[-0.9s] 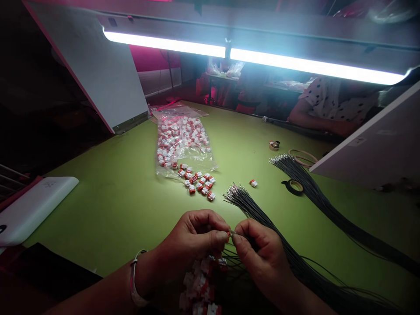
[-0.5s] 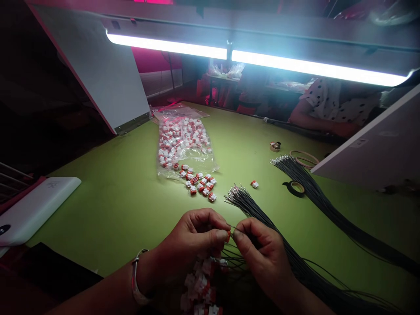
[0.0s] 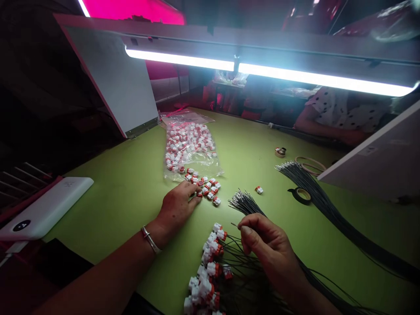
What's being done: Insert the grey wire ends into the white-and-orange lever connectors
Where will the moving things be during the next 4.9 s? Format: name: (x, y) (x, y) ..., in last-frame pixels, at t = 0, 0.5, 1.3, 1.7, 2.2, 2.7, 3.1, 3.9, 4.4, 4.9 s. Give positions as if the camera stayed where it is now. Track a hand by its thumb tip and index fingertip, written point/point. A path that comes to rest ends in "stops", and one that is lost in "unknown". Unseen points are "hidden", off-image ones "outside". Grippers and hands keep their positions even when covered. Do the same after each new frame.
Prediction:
white-and-orange lever connector: hidden (223, 227) (227, 236) (229, 237) (230, 238) (231, 239) (222, 244) (222, 245) (218, 230) (218, 230)
grey wire: (236, 226) (238, 232) (236, 237) (236, 237) (238, 239) (237, 238) (242, 241) (250, 253) (239, 246) hidden
grey wire: hidden hidden hidden hidden hidden hidden hidden (262, 225) (243, 216) (247, 218)
left hand: (201, 197)/(202, 192) (233, 235)/(230, 222) (234, 239)/(229, 232) (235, 238)/(230, 233) (233, 240)/(229, 235) (234, 241)/(229, 236) (231, 249)/(228, 249) (233, 257)/(233, 258) (212, 213)/(220, 208) (231, 211)/(231, 210)
right hand: (241, 227)/(239, 232) (240, 230)/(244, 241) (237, 234)/(244, 248) (238, 236)/(245, 252) (239, 236)/(245, 252) (239, 236)/(243, 253) (254, 229)/(251, 228) (271, 220)/(269, 220) (243, 218)/(244, 220) (248, 221)/(257, 229)

